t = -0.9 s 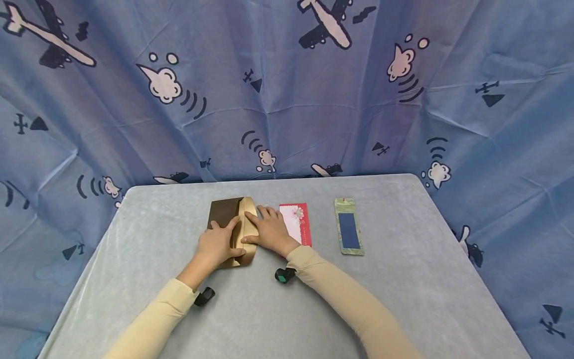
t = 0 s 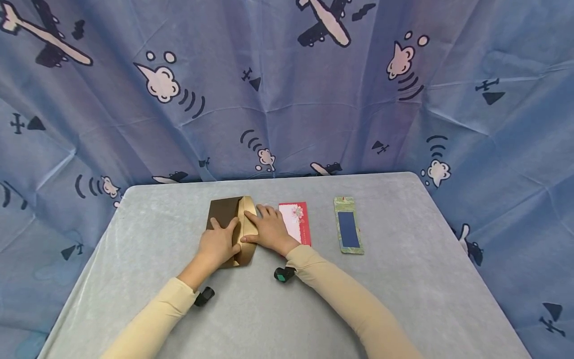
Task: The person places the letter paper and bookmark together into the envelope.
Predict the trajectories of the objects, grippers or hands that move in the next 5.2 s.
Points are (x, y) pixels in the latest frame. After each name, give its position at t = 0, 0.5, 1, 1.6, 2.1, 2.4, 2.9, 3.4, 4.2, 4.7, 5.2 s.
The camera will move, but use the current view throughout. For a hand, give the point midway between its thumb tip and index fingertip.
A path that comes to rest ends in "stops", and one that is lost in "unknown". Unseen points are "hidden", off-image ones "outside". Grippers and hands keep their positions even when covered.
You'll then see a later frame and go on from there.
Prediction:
right hand: (253, 224) (253, 224) (253, 224) (253, 225) (255, 222) (261, 218) (278, 214) (295, 214) (305, 221) stops

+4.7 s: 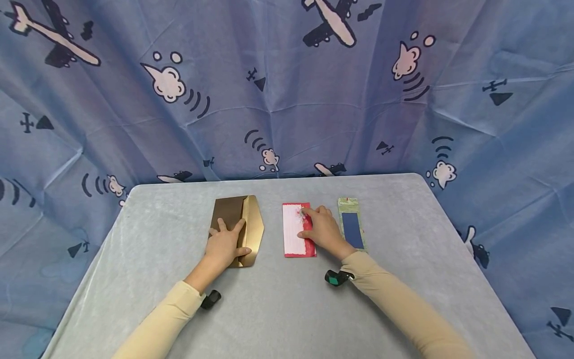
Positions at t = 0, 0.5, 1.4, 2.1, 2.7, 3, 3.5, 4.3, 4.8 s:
red and white letter paper: (299, 230) (298, 230) (298, 229) (296, 229) (289, 228) (286, 226) (279, 224) (268, 224) (264, 224)
right hand: (309, 222) (309, 222) (308, 222) (312, 219) (306, 217) (303, 215) (296, 214) (286, 212) (282, 212)

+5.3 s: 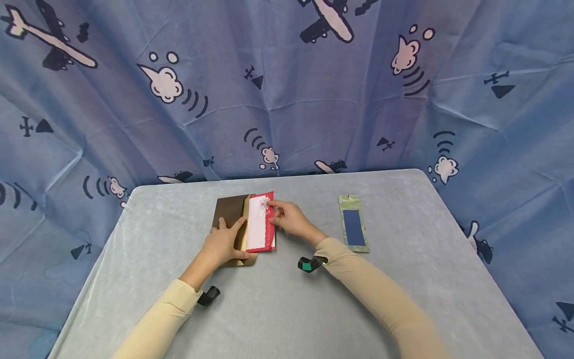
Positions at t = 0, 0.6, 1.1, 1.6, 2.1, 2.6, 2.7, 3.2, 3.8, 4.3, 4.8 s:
red and white letter paper: (261, 222) (256, 223) (254, 224) (253, 224) stops
right hand: (278, 211) (275, 212) (273, 213) (270, 213) (268, 213) (267, 213) (266, 213) (265, 213) (265, 214) stops

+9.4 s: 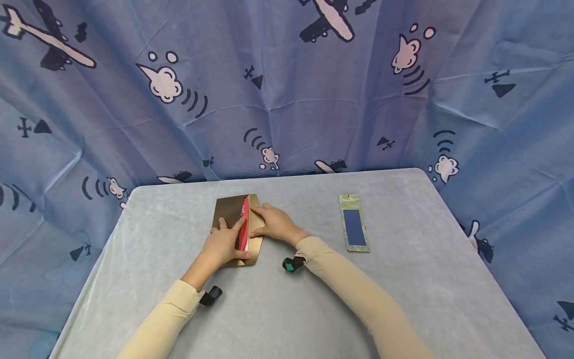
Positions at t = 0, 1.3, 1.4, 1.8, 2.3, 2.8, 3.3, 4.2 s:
right hand: (259, 220) (254, 222) (253, 222) (252, 221) (253, 222) (257, 222) (265, 221) (316, 213)

